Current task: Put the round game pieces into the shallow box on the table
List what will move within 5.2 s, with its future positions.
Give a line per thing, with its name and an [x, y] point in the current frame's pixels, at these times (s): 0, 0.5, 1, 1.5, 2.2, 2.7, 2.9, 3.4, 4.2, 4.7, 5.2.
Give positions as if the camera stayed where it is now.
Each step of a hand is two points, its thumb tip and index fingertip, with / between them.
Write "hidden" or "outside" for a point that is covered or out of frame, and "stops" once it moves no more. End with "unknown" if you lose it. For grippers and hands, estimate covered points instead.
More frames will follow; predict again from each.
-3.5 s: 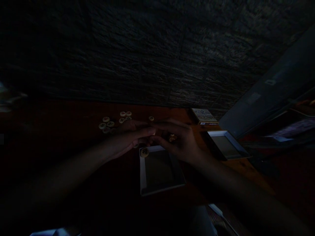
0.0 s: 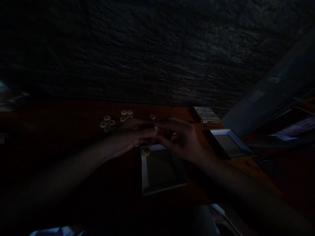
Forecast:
right hand: [156, 139]/[152, 125] [155, 138]/[152, 125] [155, 138]/[152, 126] [155, 138]/[152, 125] [156, 137]/[150, 124] [156, 138]/[151, 124] [156, 136]/[150, 124] [156, 136]/[151, 125] [156, 136]/[151, 125] [157, 136]/[153, 126] [153, 130]/[156, 127]

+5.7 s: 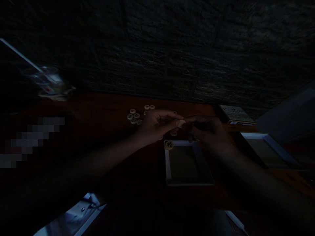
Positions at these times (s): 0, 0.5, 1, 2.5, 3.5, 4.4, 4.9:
round wooden game piece: [181, 123] [182, 126] [182, 125] [181, 121] [182, 121] [178, 137] [176, 147]
left hand: [183, 125]/[184, 121] [182, 125]/[185, 122] [184, 129]/[186, 124] [182, 126]/[185, 116] [184, 122]/[184, 116] [176, 113]/[176, 119] [179, 123]/[179, 128]
right hand: [180, 128]/[179, 126] [179, 129]/[179, 128] [180, 126]/[180, 128] [181, 125]/[179, 122] [183, 128]/[182, 120] [185, 143]/[178, 138] [183, 153]/[177, 152]

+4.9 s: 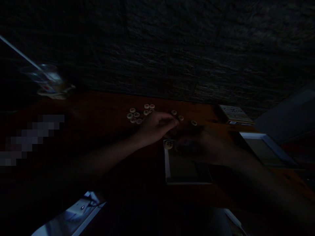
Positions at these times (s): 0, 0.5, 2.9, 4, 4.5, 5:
round wooden game piece: hidden hidden hidden [173, 113] [174, 120] [175, 121]
left hand: [179, 122]/[179, 127] [181, 123]/[181, 128] [156, 73]/[161, 74] [176, 114]/[173, 111] [177, 124]/[176, 117] [175, 126]/[176, 118]

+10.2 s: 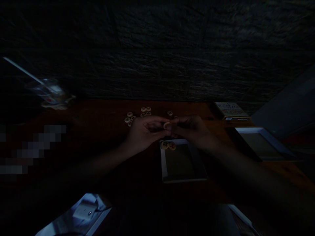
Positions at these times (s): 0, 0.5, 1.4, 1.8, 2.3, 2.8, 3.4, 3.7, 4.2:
left hand: [171, 133]/[171, 123] [168, 125]/[170, 122] [168, 128]/[168, 125] [169, 127]/[169, 123] [169, 128]/[167, 125] stops

